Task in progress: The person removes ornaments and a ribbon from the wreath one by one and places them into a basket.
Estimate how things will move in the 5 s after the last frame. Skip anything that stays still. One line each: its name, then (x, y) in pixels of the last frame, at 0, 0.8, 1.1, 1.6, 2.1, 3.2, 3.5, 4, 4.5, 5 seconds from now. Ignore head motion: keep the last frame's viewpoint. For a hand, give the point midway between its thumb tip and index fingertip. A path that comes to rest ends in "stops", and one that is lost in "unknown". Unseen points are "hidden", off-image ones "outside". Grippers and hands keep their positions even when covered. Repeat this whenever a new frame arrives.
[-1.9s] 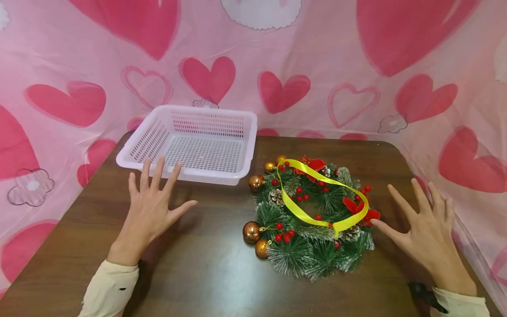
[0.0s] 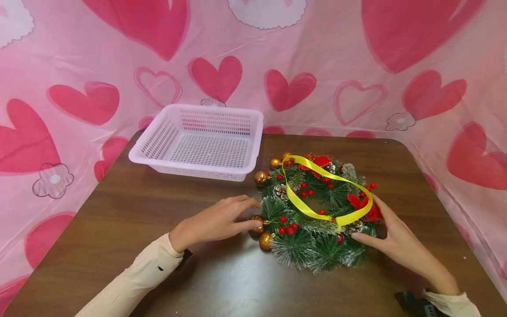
shiny copper ball ornament: (256, 225) (253, 214) (253, 214) (251, 212) (253, 207) (260, 205) (260, 203) (264, 200) (266, 198) (261, 189)
left hand: (261, 220) (257, 218) (257, 217) (255, 215) (257, 211) (266, 208) (265, 205) (268, 203) (269, 199) (264, 191)

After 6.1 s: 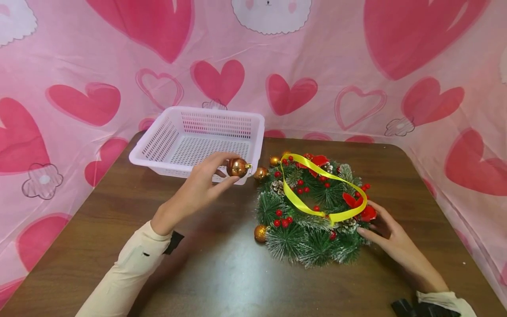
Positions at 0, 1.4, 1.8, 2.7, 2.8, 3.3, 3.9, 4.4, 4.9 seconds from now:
shiny copper ball ornament: (238, 167) (211, 143) (203, 143) (199, 156) (208, 160) stops
left hand: (239, 168) (210, 143) (202, 144) (193, 146) (193, 145) (196, 144) (206, 145) (218, 152) (229, 169)

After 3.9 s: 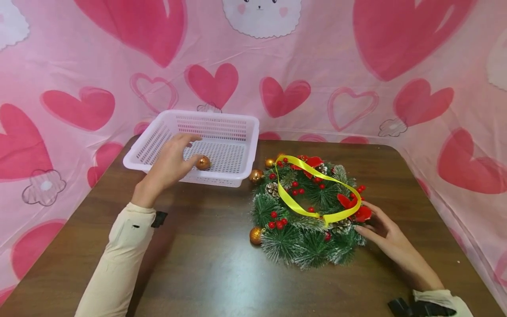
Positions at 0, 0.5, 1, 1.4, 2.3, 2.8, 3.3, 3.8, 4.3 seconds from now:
left hand: (200, 148) (213, 154) (223, 171) (234, 185) (259, 228) (260, 240) (259, 243) (258, 238) (260, 233)

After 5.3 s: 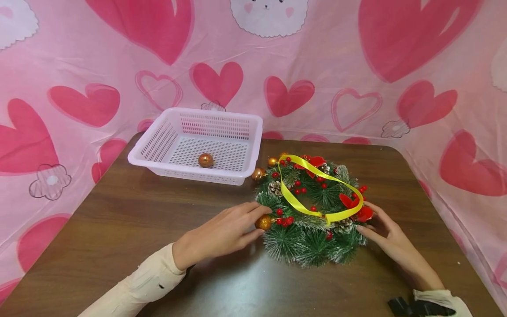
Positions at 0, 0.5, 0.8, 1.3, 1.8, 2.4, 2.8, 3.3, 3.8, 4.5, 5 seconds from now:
glittery gold ball ornament: (264, 223) (264, 224) (261, 221) (254, 208) (249, 189) (245, 175) (240, 166) (233, 158) stops
left hand: (268, 224) (267, 228) (264, 227) (258, 212) (251, 191) (247, 175) (241, 167) (231, 160) (229, 154) (233, 153) (233, 154)

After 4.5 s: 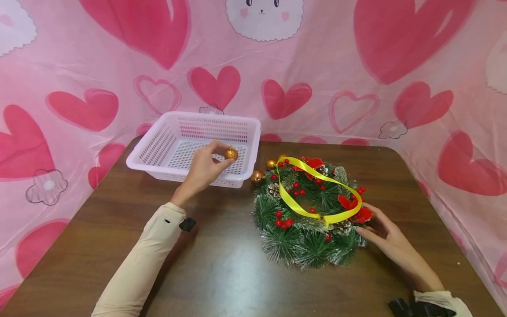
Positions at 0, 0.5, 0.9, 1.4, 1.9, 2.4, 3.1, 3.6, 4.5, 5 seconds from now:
shiny copper ball ornament: (257, 178) (257, 178) (257, 178) (257, 178) (257, 178) (257, 178) (257, 178) (262, 186) (260, 192) (261, 190)
green wreath with yellow ribbon: (309, 210) (309, 210) (309, 210) (309, 210) (309, 210) (315, 216) (321, 220) stops
left hand: (231, 155) (231, 157) (230, 157) (231, 157) (240, 158) (251, 164) (270, 185) (268, 187) (266, 196) (264, 194)
right hand: (361, 217) (361, 217) (362, 217) (361, 217) (360, 219) (367, 220) (376, 220) stops

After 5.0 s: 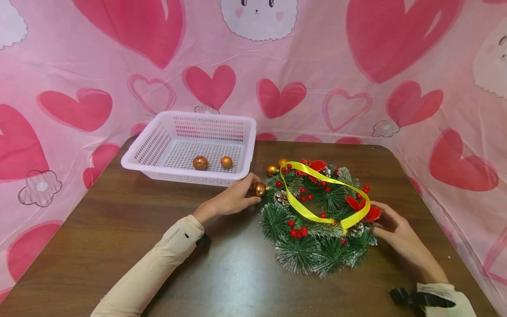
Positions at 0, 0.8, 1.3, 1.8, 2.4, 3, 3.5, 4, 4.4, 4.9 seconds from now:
shiny copper ball ornament: (259, 189) (258, 188) (259, 188) (260, 188) (261, 187) (261, 185) (261, 180) (259, 173) (254, 167) (245, 160)
left hand: (261, 193) (261, 191) (262, 191) (263, 190) (264, 189) (264, 186) (262, 181) (260, 173) (255, 168) (246, 160)

